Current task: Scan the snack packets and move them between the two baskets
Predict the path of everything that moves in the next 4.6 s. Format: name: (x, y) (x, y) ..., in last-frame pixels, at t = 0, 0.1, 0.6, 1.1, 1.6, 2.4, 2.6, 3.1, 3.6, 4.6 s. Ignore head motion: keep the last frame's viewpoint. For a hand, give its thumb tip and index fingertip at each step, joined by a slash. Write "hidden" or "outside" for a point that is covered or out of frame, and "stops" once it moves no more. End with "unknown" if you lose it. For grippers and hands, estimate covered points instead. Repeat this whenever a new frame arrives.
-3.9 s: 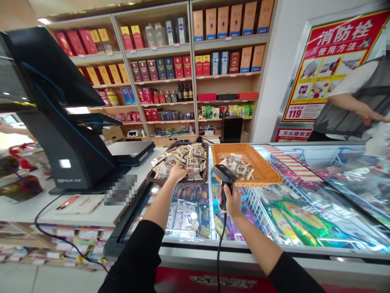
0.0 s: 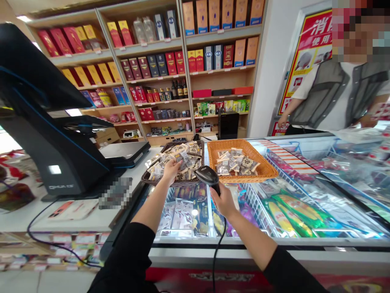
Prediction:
black handheld barcode scanner: (210, 178) (206, 180) (207, 179) (236, 172) (231, 172) (207, 179) (208, 179) (206, 181) (235, 172) (207, 176)
small clear snack packet: (183, 161) (186, 159) (188, 160) (221, 159) hidden hidden hidden hidden hidden hidden
small clear snack packet: hidden hidden hidden hidden hidden (180, 160) (184, 165) (189, 167) (208, 155) hidden
left hand: (185, 161)/(181, 163) (187, 162)/(183, 163) (187, 163)/(184, 163) (220, 160)/(216, 154) (182, 176)/(186, 172) (176, 159)/(178, 163) (183, 165)/(183, 166) (185, 168)/(187, 167) (201, 159)/(206, 155) (177, 162)/(173, 161)
right hand: (210, 188)/(211, 190) (207, 190)/(209, 192) (207, 190)/(209, 192) (238, 175)/(234, 180) (232, 177)/(228, 182) (207, 190)/(208, 194) (208, 189)/(209, 194) (206, 190)/(206, 195) (236, 177)/(231, 181) (207, 181)/(208, 187)

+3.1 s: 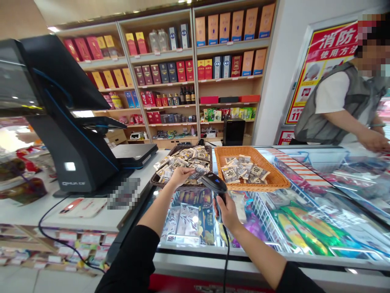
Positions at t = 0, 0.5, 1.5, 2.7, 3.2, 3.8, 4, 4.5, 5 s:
black handheld barcode scanner: (216, 186) (247, 180) (217, 182) (239, 175) (254, 173) (242, 175) (236, 176) (230, 178) (212, 186)
small clear snack packet: (198, 172) (218, 160) hidden hidden hidden hidden hidden hidden hidden
small clear snack packet: hidden hidden (184, 162) (206, 164) (237, 170) hidden hidden hidden hidden
left hand: (195, 172)/(196, 171) (211, 164)/(216, 161) (187, 166)/(182, 165) (203, 166)/(209, 162) (232, 176)/(241, 176) (193, 176)/(188, 174) (196, 176)/(190, 176) (199, 174)/(189, 167) (190, 165)/(186, 165)
right hand: (217, 196)/(216, 201) (247, 184)/(241, 188) (217, 187)/(217, 193) (240, 180)/(236, 184) (255, 177)/(250, 180) (242, 180)/(238, 185) (236, 183)/(234, 187) (228, 187)/(228, 191) (214, 197)/(213, 196)

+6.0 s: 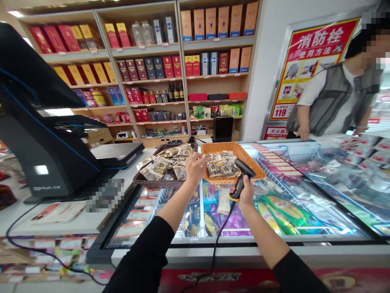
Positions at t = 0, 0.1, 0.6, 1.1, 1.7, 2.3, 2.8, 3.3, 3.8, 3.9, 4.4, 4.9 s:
black handheld barcode scanner: (243, 175) (252, 177) (234, 174) (210, 181) (200, 185) (198, 184) (242, 175) (223, 182) (204, 190) (203, 189) (210, 184) (209, 179)
small clear snack packet: (208, 159) (225, 161) hidden hidden hidden hidden hidden hidden hidden hidden hidden hidden
small clear snack packet: hidden hidden hidden hidden (178, 164) (178, 166) (218, 168) hidden hidden hidden hidden hidden
small clear snack packet: hidden hidden hidden hidden hidden hidden hidden hidden hidden hidden (176, 159) (192, 163)
left hand: (206, 161)/(207, 161) (222, 163)/(225, 162) (187, 166)/(182, 166) (184, 175)/(174, 171) (177, 167)/(175, 162) (177, 167)/(173, 163) (214, 169)/(212, 161) (129, 174)/(132, 168) (146, 179)/(146, 171) (139, 174)/(140, 170) (177, 159)/(176, 155) (191, 165)/(191, 161)
right hand: (245, 175)/(240, 180) (255, 176)/(249, 181) (234, 175)/(232, 181) (212, 185)/(211, 190) (200, 194)/(201, 196) (200, 195)/(201, 198) (245, 177)/(240, 181) unknown

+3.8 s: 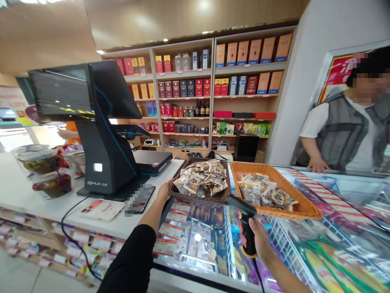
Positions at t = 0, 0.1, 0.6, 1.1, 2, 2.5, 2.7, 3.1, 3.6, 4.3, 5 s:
black handheld barcode scanner: (244, 214) (244, 213) (253, 209) (251, 203) (283, 205) (258, 207) (252, 206) (249, 206) (242, 193) (280, 197) (257, 203)
small clear snack packet: hidden hidden (213, 173) (228, 181) hidden hidden hidden hidden hidden hidden hidden
small clear snack packet: hidden hidden hidden hidden hidden (212, 175) (217, 178) (215, 176) (218, 178) (253, 189) hidden
left hand: (177, 188)/(177, 180) (171, 182)/(171, 178) (215, 174)/(212, 169) (227, 182)/(225, 178) (239, 179)/(237, 173) (210, 173)/(210, 173) (217, 177)/(215, 174) (219, 185)/(217, 177) (219, 185)/(218, 182) (242, 191)/(256, 193) (198, 180)/(193, 176)
right hand: (249, 218)/(243, 223) (248, 218)/(243, 223) (256, 218)/(251, 220) (253, 216)/(253, 221) (285, 211)/(278, 214) (261, 216)/(256, 220) (254, 216)/(251, 220) (252, 217)/(249, 222) (244, 202)/(241, 208) (284, 200)/(277, 203) (260, 210)/(255, 214)

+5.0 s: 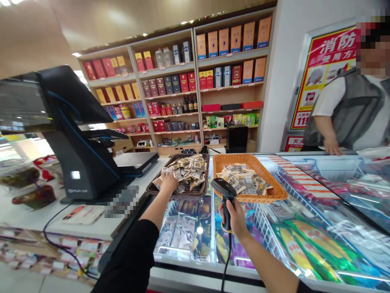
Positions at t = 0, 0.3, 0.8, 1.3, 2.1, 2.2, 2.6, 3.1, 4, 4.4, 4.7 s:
black handheld barcode scanner: (226, 194) (226, 194) (225, 195) (214, 198) (214, 197) (214, 198) (243, 190) (240, 190) (225, 191) (219, 193) (223, 193)
small clear snack packet: hidden (186, 177) (187, 178) (191, 176) (193, 174) (193, 174) (218, 177) hidden hidden hidden hidden
left hand: (178, 177)/(174, 174) (186, 179)/(182, 179) (190, 175)/(185, 172) (188, 171)/(187, 173) (192, 174)/(190, 168) (192, 174)/(190, 168) (215, 176)/(213, 172) (203, 174)/(202, 171) (199, 178)/(201, 176) (199, 179)/(202, 180) (199, 178)/(202, 177)
right hand: (227, 200)/(225, 204) (228, 200)/(226, 205) (226, 202)/(225, 206) (214, 209)/(215, 211) (215, 208)/(215, 213) (216, 208)/(216, 213) (243, 195)/(239, 199) (241, 195)/(237, 201) (226, 202)/(224, 207) (220, 206)/(219, 210) (224, 204)/(223, 208)

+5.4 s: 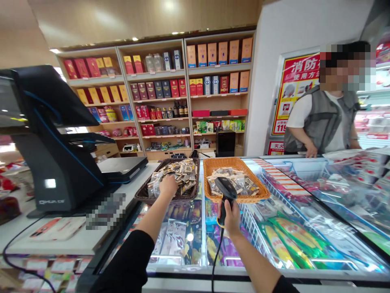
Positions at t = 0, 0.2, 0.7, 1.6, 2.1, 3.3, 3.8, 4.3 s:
black handheld barcode scanner: (226, 193) (223, 194) (222, 195) (205, 202) (211, 199) (228, 193) (225, 193) (209, 198)
small clear snack packet: hidden hidden (174, 183) (184, 181) (182, 181) hidden hidden hidden
left hand: (177, 184)/(175, 180) (174, 192)/(164, 186) (177, 191)/(171, 177) (186, 183)/(182, 183) (184, 181)/(183, 182) (187, 190)/(188, 186) (186, 182)/(187, 184) (190, 185)/(190, 183)
right hand: (226, 200)/(223, 204) (222, 202)/(220, 206) (222, 202)/(220, 206) (206, 211)/(207, 215) (212, 207)/(211, 212) (227, 199)/(224, 204) (225, 200)/(222, 206) (210, 207)/(208, 212)

